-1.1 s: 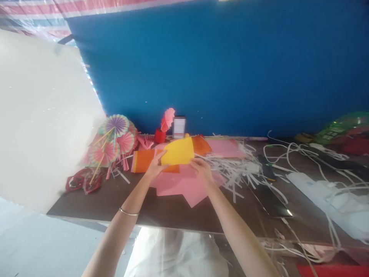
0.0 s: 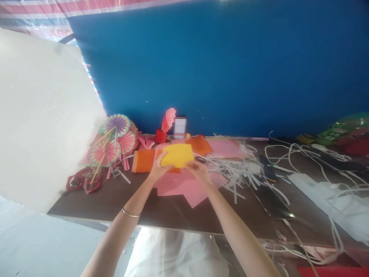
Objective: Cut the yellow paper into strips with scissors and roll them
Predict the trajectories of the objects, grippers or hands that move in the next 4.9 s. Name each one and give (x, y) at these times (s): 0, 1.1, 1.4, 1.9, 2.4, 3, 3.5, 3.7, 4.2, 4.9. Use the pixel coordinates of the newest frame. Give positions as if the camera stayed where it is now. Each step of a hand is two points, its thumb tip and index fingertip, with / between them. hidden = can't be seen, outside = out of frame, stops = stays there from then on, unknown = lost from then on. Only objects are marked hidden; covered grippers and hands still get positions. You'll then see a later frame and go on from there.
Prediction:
yellow paper sheet: (178, 155) (168, 154) (168, 154) (169, 155) (169, 154) (167, 151) (162, 147) (160, 146) (161, 146) (165, 146)
black-handled scissors: (199, 159) (199, 159) (196, 161) (196, 163) (198, 164) (200, 157) (188, 167) (186, 167) (183, 171) (184, 167)
left hand: (173, 165)/(167, 151) (161, 159)/(160, 158) (162, 158)/(160, 157) (162, 159)/(161, 157) (163, 159)/(162, 157) (161, 157)/(161, 157) (157, 155)/(157, 155) (156, 154)/(156, 157) (158, 154)/(158, 155) (161, 155)/(160, 156)

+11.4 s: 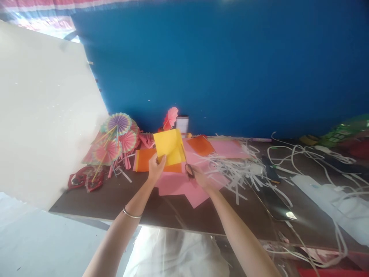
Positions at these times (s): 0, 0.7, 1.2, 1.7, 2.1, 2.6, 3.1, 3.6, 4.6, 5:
yellow paper sheet: (170, 147) (169, 147) (172, 149) (172, 149) (173, 150) (174, 150) (175, 151) stops

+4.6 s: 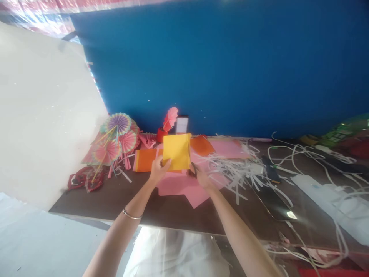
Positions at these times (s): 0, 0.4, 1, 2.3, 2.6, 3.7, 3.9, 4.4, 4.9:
yellow paper sheet: (176, 152) (177, 152) (177, 152) (179, 154) (179, 155) (181, 157) stops
right hand: (190, 163)/(189, 171) (191, 163)/(190, 171) (191, 162)/(189, 170) (193, 162)/(188, 168) (192, 162)/(187, 167) (193, 161)/(186, 157) stops

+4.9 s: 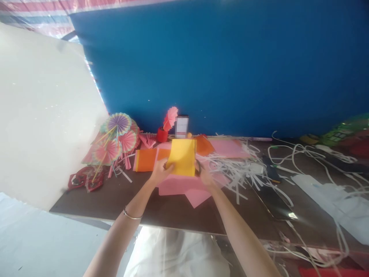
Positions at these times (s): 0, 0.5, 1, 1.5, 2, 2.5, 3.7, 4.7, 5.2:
right hand: (194, 160)/(187, 157) (195, 159)/(188, 156) (196, 158)/(189, 155) (196, 158)/(190, 155) (197, 158)/(191, 155) (195, 159)/(191, 165) unknown

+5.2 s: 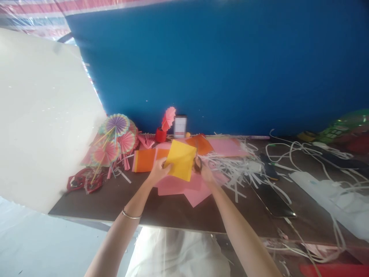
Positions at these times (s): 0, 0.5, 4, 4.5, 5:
yellow paper sheet: (180, 160) (181, 160) (166, 148) (161, 145) (165, 147)
black-handled scissors: (197, 162) hidden hidden hidden (186, 168)
left hand: (174, 165)/(172, 164) (173, 165)/(171, 164) (161, 154)/(160, 158) (157, 154)/(156, 153) (161, 156)/(159, 154)

